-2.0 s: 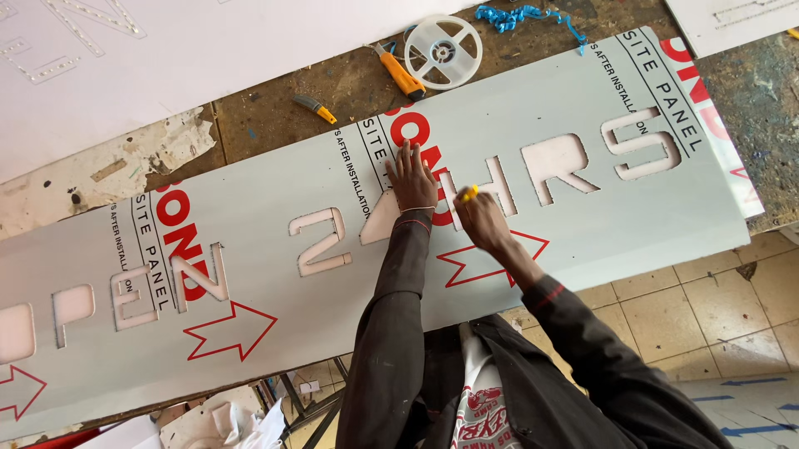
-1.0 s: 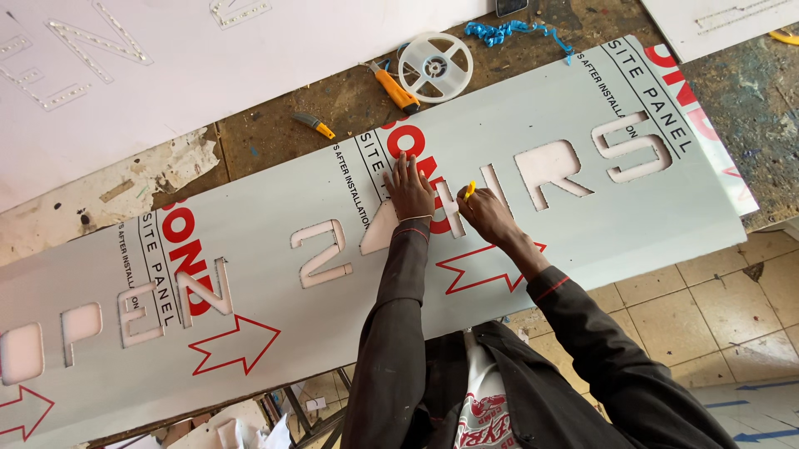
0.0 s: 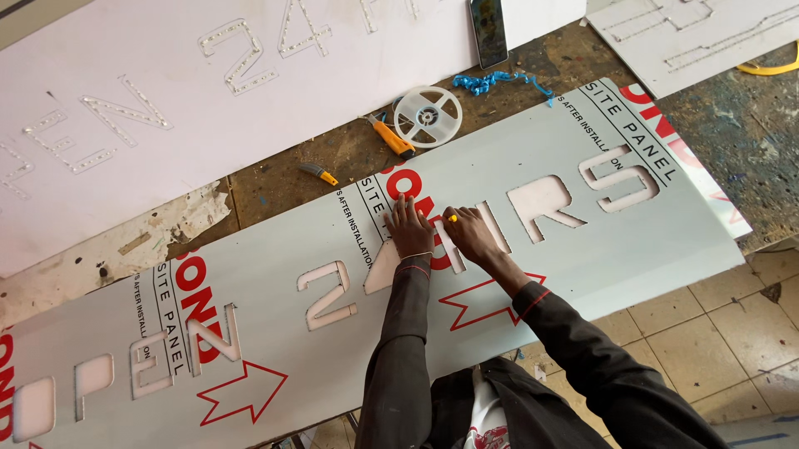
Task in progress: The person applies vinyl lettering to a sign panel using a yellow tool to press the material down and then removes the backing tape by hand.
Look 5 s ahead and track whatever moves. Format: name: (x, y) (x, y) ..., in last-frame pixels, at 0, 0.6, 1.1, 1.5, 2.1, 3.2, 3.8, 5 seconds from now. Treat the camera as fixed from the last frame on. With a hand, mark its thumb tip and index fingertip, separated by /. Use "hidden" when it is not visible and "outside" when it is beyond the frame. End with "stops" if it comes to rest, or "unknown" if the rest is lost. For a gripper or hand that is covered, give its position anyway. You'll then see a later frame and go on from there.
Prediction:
yellow pen: (452, 218) (470, 235) (477, 227) (499, 210) (504, 204) (503, 197) (532, 244) (476, 216)
right hand: (438, 219)/(444, 221) (452, 236)/(456, 237) (458, 229)/(459, 231) (482, 215)/(485, 219) (486, 203)/(486, 207) (490, 198)/(491, 198) (513, 246)/(519, 250) (458, 229)/(463, 238)

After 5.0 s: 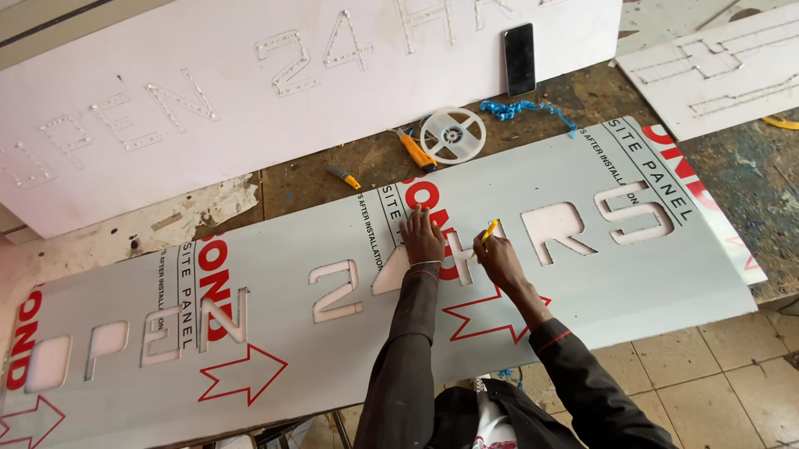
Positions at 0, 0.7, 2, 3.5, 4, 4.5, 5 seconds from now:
yellow pen: (489, 229) (486, 248) (552, 206) (551, 202) (594, 189) (592, 221) (608, 224)
left hand: (433, 220)/(429, 206) (435, 222)/(430, 207) (426, 218)/(411, 203) (426, 217)/(418, 207) stops
right hand: (470, 240)/(474, 249) (469, 254)/(474, 259) (533, 212)/(535, 210) (531, 209)/(535, 208) (578, 197)/(580, 197) (577, 226)/(585, 232) (586, 231)/(588, 231)

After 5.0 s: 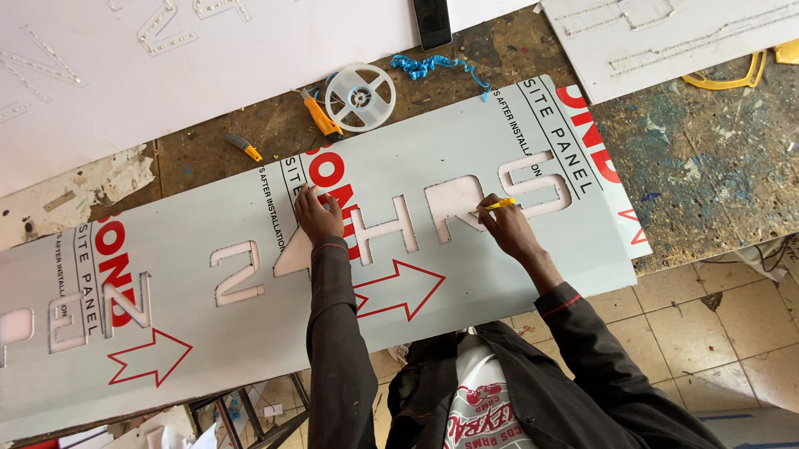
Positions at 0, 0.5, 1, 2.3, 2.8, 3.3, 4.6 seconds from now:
yellow pen: (498, 205) (514, 219) (472, 189) (576, 130) (509, 185) (575, 163) (549, 195)
right hand: (475, 212)/(480, 211) (497, 226)/(503, 228) (461, 209)/(466, 209) (558, 136)/(557, 142) (497, 179)/(498, 179) (554, 174)/(557, 175) (529, 199)/(533, 201)

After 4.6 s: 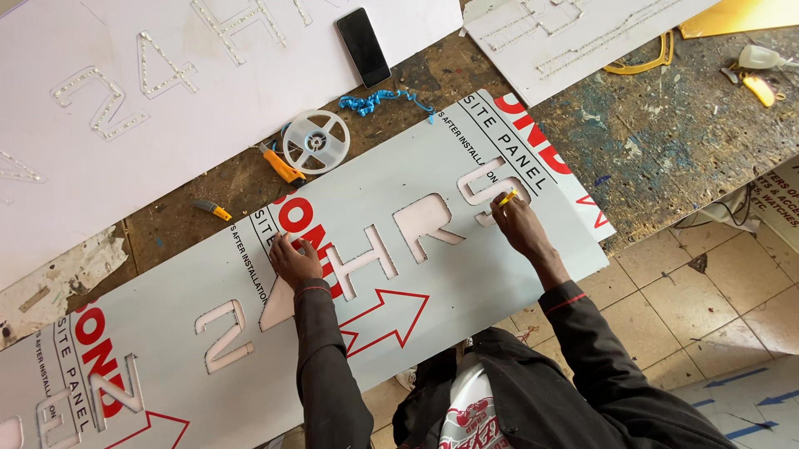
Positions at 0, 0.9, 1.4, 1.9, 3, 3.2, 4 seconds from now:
yellow pen: (507, 198) (495, 202) (524, 201) (514, 166) (479, 172) (489, 173) (515, 140)
right hand: (489, 206)/(494, 207) (478, 207)/(480, 204) (506, 207)/(510, 209) (504, 172)/(505, 174) (463, 179)/(468, 178) (472, 185)/(481, 187) (498, 152)/(502, 159)

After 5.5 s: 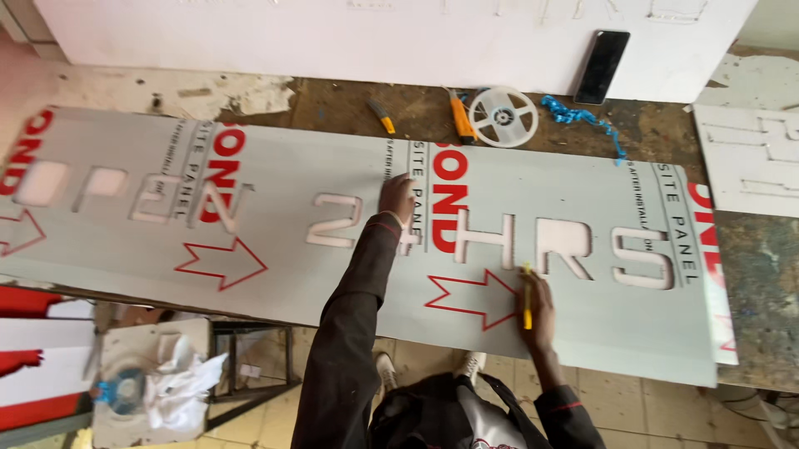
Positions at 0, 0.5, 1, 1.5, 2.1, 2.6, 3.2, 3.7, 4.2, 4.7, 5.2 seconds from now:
yellow pen: (527, 299) (550, 310) (426, 213) (399, 209) (367, 228) (390, 224) (411, 235) (413, 246) (409, 251) (416, 251) (427, 229)
left hand: (418, 195)/(418, 179) (326, 207)/(313, 189) (323, 212)/(309, 194) (322, 210)/(310, 195) (322, 209)/(311, 192) (322, 209)/(309, 191) (322, 209)/(311, 193) (325, 210)/(314, 193) stops
right hand: (517, 289)/(521, 272) (545, 293)/(545, 293) (406, 211)/(410, 208) (393, 205)/(394, 207) (351, 229)/(358, 232) (370, 231)/(373, 242) (389, 239)/(394, 242) (393, 246)/(397, 246) (390, 249)/(397, 250) (399, 254)/(403, 257) (405, 232)/(415, 242)

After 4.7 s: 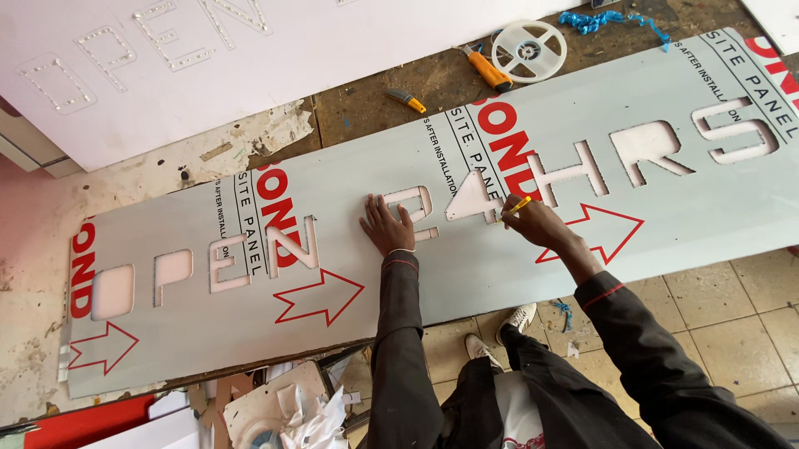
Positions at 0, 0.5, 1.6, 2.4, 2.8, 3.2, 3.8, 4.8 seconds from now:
yellow pen: (517, 207) (507, 185) (496, 188) (485, 158) (495, 188) (676, 49) (375, 177) (398, 187)
left hand: (398, 206)/(381, 196) (400, 204)/(382, 193) (393, 210)/(375, 199) (395, 211)/(377, 200) (395, 213)/(376, 201) (359, 229)/(354, 214) (338, 223)/(332, 217) (381, 208)/(360, 193)
right hand: (502, 216)/(504, 219) (487, 197)/(499, 203) (482, 192)/(491, 201) (469, 166)/(477, 175) (494, 203)/(492, 195) (674, 63)/(668, 52) (360, 186)/(362, 192) (378, 194)/(381, 194)

